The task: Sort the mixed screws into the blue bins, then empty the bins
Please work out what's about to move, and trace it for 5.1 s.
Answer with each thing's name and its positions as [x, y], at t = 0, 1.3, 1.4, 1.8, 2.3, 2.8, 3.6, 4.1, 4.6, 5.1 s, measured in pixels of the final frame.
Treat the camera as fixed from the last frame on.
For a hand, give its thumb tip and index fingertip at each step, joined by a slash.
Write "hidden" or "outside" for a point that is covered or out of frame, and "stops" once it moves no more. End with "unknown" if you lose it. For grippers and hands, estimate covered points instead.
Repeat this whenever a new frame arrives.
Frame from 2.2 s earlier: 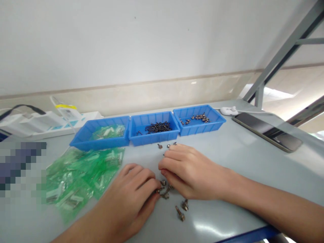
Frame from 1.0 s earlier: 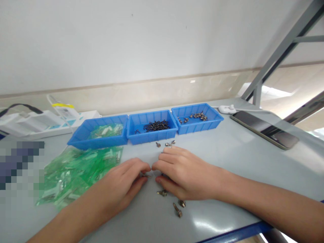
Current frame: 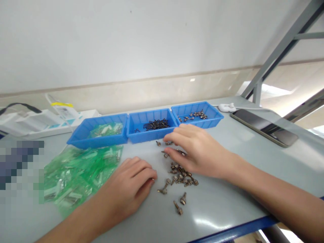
left hand: [151, 177]/[156, 181] [151, 179]/[153, 184] [149, 177]/[151, 182] [146, 174]/[147, 179] [146, 174]/[149, 176] [147, 175]/[150, 176] [149, 175]/[155, 173] stops
right hand: [167, 149]/[166, 145] [162, 185]/[169, 180] [161, 197]/[169, 185] [159, 191]/[165, 189] [165, 188]/[167, 189] [163, 175]/[168, 178] [158, 151]/[162, 152] [161, 150]/[163, 153] [176, 138]/[177, 141] [175, 142]/[178, 145]

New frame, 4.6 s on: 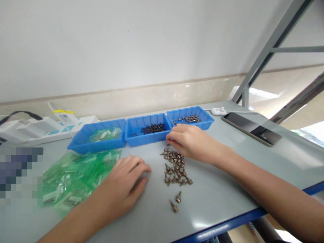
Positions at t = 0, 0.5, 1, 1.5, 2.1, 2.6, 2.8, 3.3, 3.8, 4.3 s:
silver thumb screw: [164, 153] [164, 153] [164, 153] [164, 153] [164, 153] [164, 153] [164, 153] [164, 153] [163, 155] [182, 113]
right hand: [171, 140]/[172, 143] [171, 145]/[174, 148] [174, 148]/[173, 152] [174, 149]/[174, 152] [167, 146]/[166, 146] [166, 150]/[164, 151] [165, 151]/[164, 152] [177, 121]/[175, 117] [166, 154]/[168, 156] [182, 115]/[181, 105]

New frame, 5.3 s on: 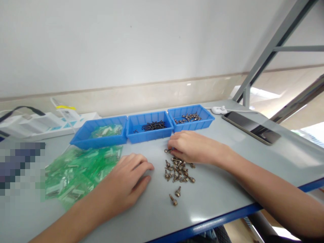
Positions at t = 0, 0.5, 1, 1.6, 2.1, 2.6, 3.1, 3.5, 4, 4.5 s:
silver thumb screw: hidden hidden hidden hidden [166, 163] [166, 163] [166, 163] [166, 163] [163, 158] [183, 121]
left hand: [147, 176]/[153, 173] [147, 175]/[153, 172] [147, 175]/[153, 171] [148, 175]/[153, 171] [147, 176]/[153, 172] [147, 176]/[152, 172] [147, 176]/[153, 173] [147, 176]/[153, 172] [149, 176]/[156, 168] [153, 179]/[165, 170]
right hand: [174, 150]/[176, 154] [193, 108]/[191, 103] [172, 146]/[175, 147] [167, 142]/[164, 145] [179, 157]/[183, 160] [170, 157]/[172, 160] [172, 142]/[166, 145] [169, 149]/[168, 150] [163, 159]/[165, 161] [183, 126]/[180, 121]

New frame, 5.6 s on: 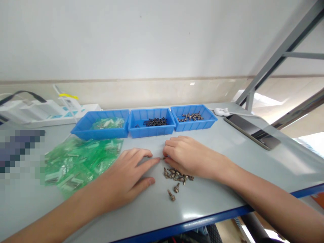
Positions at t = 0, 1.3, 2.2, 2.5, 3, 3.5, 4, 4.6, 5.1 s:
silver thumb screw: [164, 159] hidden [167, 169] [165, 166] hidden hidden hidden hidden hidden
silver thumb screw: hidden hidden hidden hidden [169, 164] [169, 164] [161, 163] [156, 163] [158, 160]
left hand: [151, 178]/[159, 161] [150, 175]/[157, 161] [152, 178]/[163, 170] [152, 176]/[159, 163] [150, 172]/[158, 156] [151, 172]/[157, 155] [151, 174]/[157, 155] [151, 172]/[156, 152] [150, 172]/[157, 150]
right hand: [168, 157]/[170, 160] [163, 166]/[163, 169] [170, 170]/[172, 171] [168, 167]/[171, 168] [201, 108]/[200, 100] [172, 169]/[175, 165] [163, 164]/[164, 164] [160, 163]/[159, 164] [163, 163]/[161, 162]

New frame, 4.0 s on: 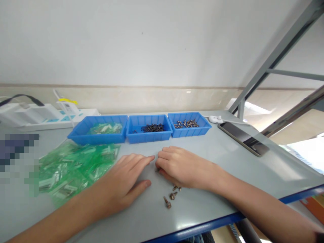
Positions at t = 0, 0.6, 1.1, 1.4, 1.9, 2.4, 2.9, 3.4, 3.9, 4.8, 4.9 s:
silver thumb screw: [158, 169] [153, 169] [156, 166] [194, 114] hidden hidden hidden hidden hidden hidden hidden
silver thumb screw: hidden hidden hidden hidden hidden [161, 160] [163, 156] [163, 159] [154, 171] [149, 168] [149, 168]
left hand: [148, 180]/[154, 160] [147, 178]/[154, 157] [147, 178]/[154, 155] [146, 178]/[154, 154] [146, 178]/[154, 157] [147, 179]/[154, 159] [147, 180]/[154, 159] [147, 180]/[154, 160] [146, 174]/[146, 177] [143, 169]/[141, 174] [143, 169]/[141, 175]
right hand: [160, 170]/[160, 170] [157, 169]/[156, 170] [160, 169]/[158, 168] [194, 120]/[193, 117] [181, 154]/[180, 159] [167, 159]/[162, 159] [166, 157]/[165, 160] [169, 160]/[169, 162] [161, 175]/[158, 174] [153, 170]/[153, 167] [153, 170]/[153, 168]

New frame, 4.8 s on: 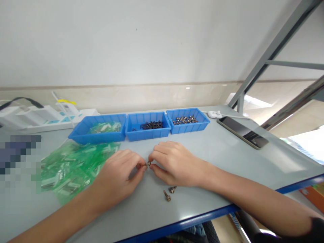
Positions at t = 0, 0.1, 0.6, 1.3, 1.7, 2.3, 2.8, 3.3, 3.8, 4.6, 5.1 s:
pile of silver screws: [180, 173] [180, 173] [180, 173] [180, 173] [180, 173] [180, 173] [180, 173] [181, 170] [172, 167] [160, 162] [160, 166]
silver thumb screw: [148, 164] [148, 164] [148, 164] [148, 165] [149, 164] [148, 164] [191, 106] hidden hidden hidden hidden
left hand: [142, 165]/[141, 171] [143, 165]/[141, 171] [144, 166]/[146, 172] [144, 165]/[144, 174] [145, 166]/[146, 172] [143, 165]/[143, 170] [146, 173]/[151, 171] [147, 173]/[152, 170] [139, 158]/[145, 154] [146, 155]/[149, 157] [149, 164]/[152, 165]
right hand: [152, 166]/[152, 164] [152, 166]/[152, 164] [151, 166]/[156, 166] [149, 168]/[155, 167] [151, 168]/[153, 167] [149, 169]/[151, 167] [195, 112]/[196, 108] [184, 219]/[176, 144] [144, 166]/[140, 161] [154, 144]/[153, 151] [151, 147]/[149, 153]

